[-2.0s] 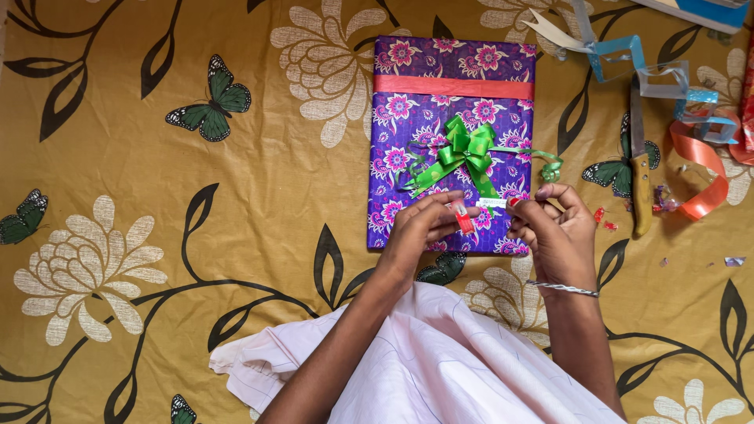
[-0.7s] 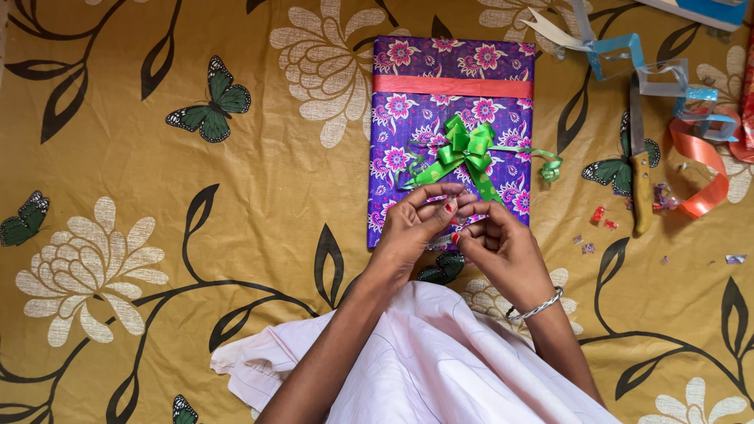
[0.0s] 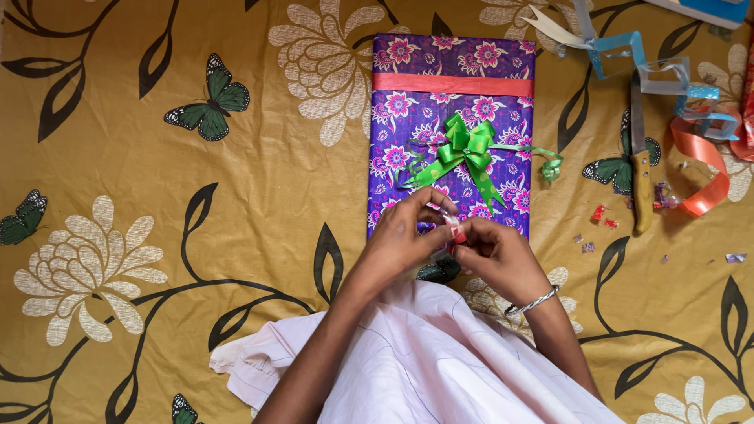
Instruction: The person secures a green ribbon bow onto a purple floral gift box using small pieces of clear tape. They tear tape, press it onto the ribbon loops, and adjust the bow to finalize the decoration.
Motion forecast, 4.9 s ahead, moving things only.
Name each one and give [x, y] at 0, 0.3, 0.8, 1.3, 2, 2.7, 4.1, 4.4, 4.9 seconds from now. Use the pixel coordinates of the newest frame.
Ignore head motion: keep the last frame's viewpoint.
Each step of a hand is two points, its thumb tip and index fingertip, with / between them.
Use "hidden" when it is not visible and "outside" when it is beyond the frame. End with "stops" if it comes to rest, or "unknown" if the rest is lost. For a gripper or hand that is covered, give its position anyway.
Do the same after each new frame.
small red and white tape roll: [457, 233] [457, 237] [466, 235] [462, 224] [465, 229] [475, 238] [557, 214] [563, 219] [573, 227]
small silver razor blade: hidden hidden hidden [496, 245] hidden hidden [544, 229] [545, 225] [548, 218]
piece of clear tape: hidden hidden hidden hidden hidden [465, 221] [439, 193] [447, 193] [468, 210]
left hand: [459, 228]/[451, 209] [441, 227]/[432, 224] [450, 227]/[445, 228] [443, 215]/[441, 218] [460, 229]/[447, 231] [459, 225]/[452, 227] [441, 195]/[448, 201] [445, 194]/[454, 202] [461, 209]/[475, 210]
right hand: [456, 253]/[452, 241] [462, 258]/[464, 249] [469, 253]/[467, 246] [516, 238]/[512, 216] [476, 237]/[489, 208] [490, 218]/[506, 202] [542, 215]/[560, 199] [520, 212]/[523, 196] [482, 215]/[465, 214]

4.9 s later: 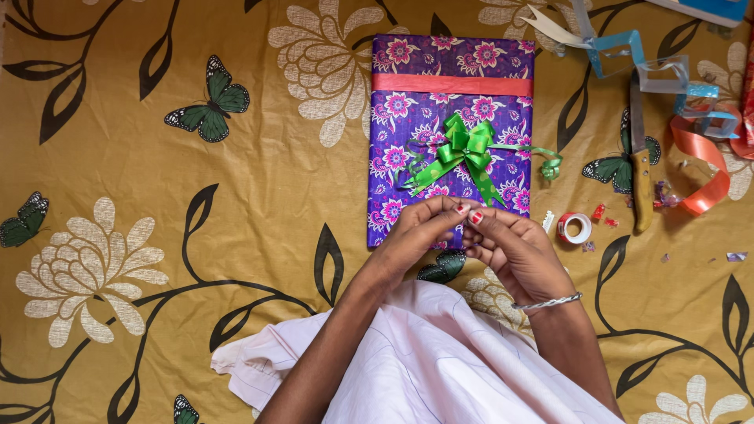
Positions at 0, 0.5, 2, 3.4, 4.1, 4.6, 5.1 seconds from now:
piece of clear tape: [468, 211] [475, 216] [475, 226] [489, 251] [486, 236] [490, 226] [489, 222]
left hand: [461, 210]/[475, 210] [463, 210]/[456, 215] [462, 224]/[471, 212] [476, 261]/[484, 248] [476, 246]/[482, 233] [477, 237]/[487, 225] [476, 238]/[485, 225]
right hand: [482, 215]/[465, 215] [487, 223]/[473, 222] [492, 234]/[485, 231] [506, 249]/[500, 231] [548, 231]/[557, 205] [551, 229]/[554, 209] [540, 235]/[561, 213]

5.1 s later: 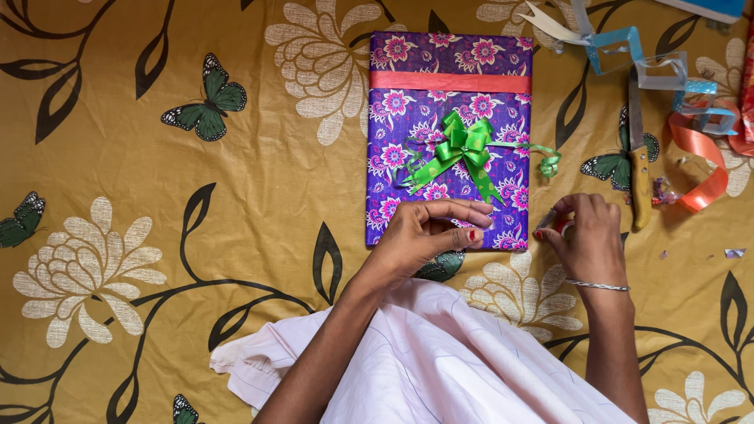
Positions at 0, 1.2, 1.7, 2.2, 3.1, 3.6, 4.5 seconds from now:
small silver razor blade: [547, 220] [526, 232] [527, 234] [524, 234] [500, 231] [498, 230] [556, 218]
piece of clear tape: [488, 219] [503, 218] [502, 217] [505, 215] [515, 227] [517, 227] [499, 192]
left hand: [475, 235]/[484, 222] [489, 228]/[497, 192] [483, 219]/[480, 196] [484, 219]/[500, 200] [495, 237]/[512, 209] [500, 242]/[514, 211] [489, 233]/[494, 181]
right hand: [540, 232]/[560, 210] [529, 248]/[547, 249] [528, 252]/[545, 253] [523, 250]/[543, 249] [508, 247]/[527, 242] [508, 248]/[524, 243] [577, 222]/[581, 213]

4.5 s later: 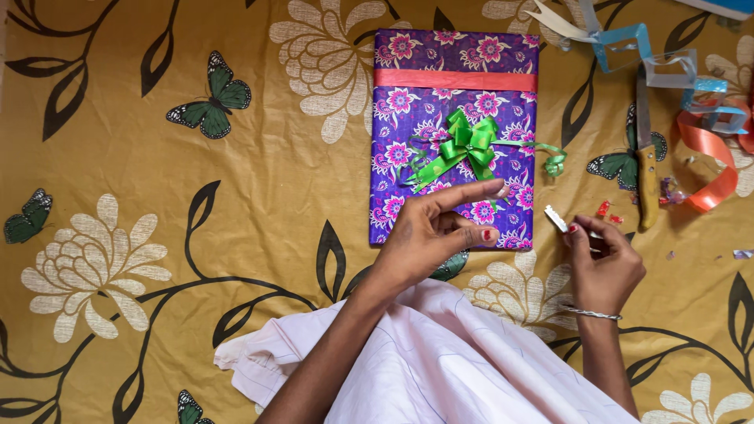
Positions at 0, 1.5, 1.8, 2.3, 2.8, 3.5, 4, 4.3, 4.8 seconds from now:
green ribbon bow: [469, 143] [464, 147] [464, 114] [465, 97] [463, 100] [464, 101] [467, 115] [466, 143] [475, 155]
small silver razor blade: [556, 218] [565, 236] stops
left hand: [490, 233]/[495, 180] [445, 148]/[427, 114] [431, 122]/[417, 90] [451, 102]/[454, 80] [446, 92]/[449, 76] [434, 97]/[448, 80] [415, 123]/[437, 107] [414, 141]/[444, 128] [431, 156]/[434, 133]
right hand: [577, 222]/[581, 213] [474, 162]/[500, 145] [478, 135]/[491, 125] [469, 120]/[484, 114] [467, 123]/[489, 118] [476, 105]/[498, 102] [472, 141]/[486, 134] [465, 179]/[473, 171] [573, 234]/[580, 231]

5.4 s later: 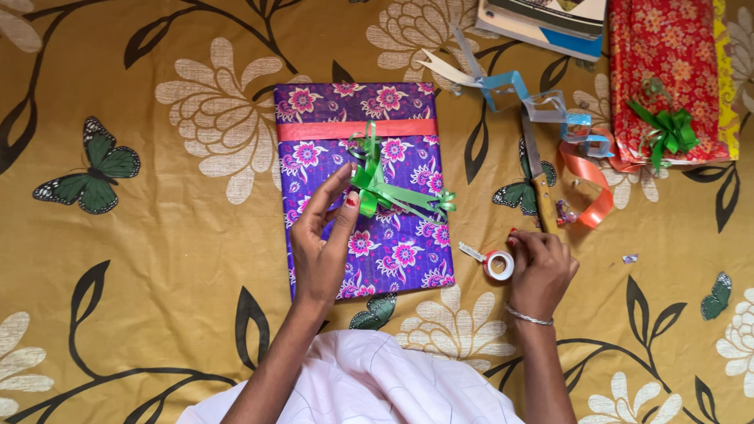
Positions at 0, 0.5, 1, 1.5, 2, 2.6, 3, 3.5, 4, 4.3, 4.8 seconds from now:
red-tinted scrap of tape: hidden hidden hidden [521, 239] [518, 238] [514, 238] [510, 239] [467, 231] [410, 232] stops
left hand: [353, 197]/[346, 164] [350, 196]/[344, 163] [345, 194]/[341, 163] [346, 194]/[342, 164] [348, 194]/[344, 162] [347, 193]/[343, 163] [348, 194]/[346, 164] [367, 204]/[360, 171] [413, 240]/[395, 194] stops
right hand: [513, 237]/[515, 233] [516, 234]/[524, 229] [519, 247]/[516, 233] [529, 244]/[537, 237] [527, 240]/[530, 239] [523, 239]/[528, 240] [517, 240]/[523, 245] [483, 233]/[481, 231] [437, 242]/[433, 228] [429, 239]/[428, 224] [435, 246]/[430, 233]

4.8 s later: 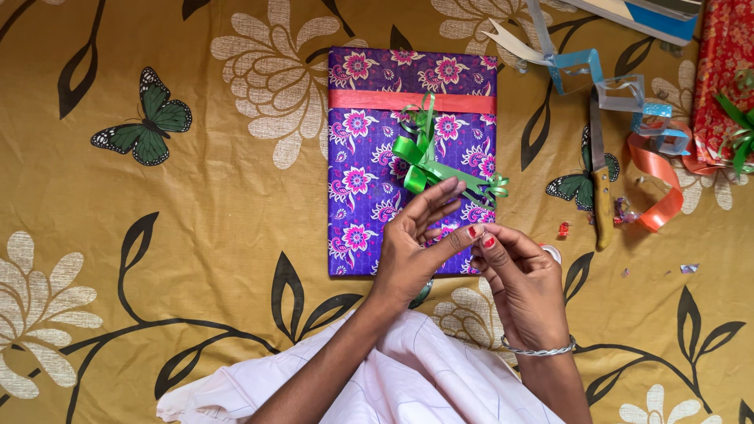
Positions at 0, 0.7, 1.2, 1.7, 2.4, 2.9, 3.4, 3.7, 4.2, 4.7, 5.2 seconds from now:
red-tinted scrap of tape: [479, 231] [494, 227] [495, 230] [503, 228] [496, 232] [491, 228] [493, 231] [497, 231] [487, 229] [485, 236] [492, 234]
left hand: [473, 237]/[453, 182] [459, 220]/[447, 178] [459, 221]/[447, 177] [455, 219]/[446, 178] [455, 218]/[446, 179] [452, 217]/[445, 178] stops
right hand: [489, 243]/[484, 228] [500, 242]/[498, 225] [505, 238]/[494, 226] [520, 232]/[493, 221] [502, 237]/[499, 226] [503, 237]/[490, 224] [500, 238]/[495, 224] [506, 238]/[499, 225] [497, 239]/[492, 223] [491, 242]/[491, 226] [504, 243]/[500, 230]

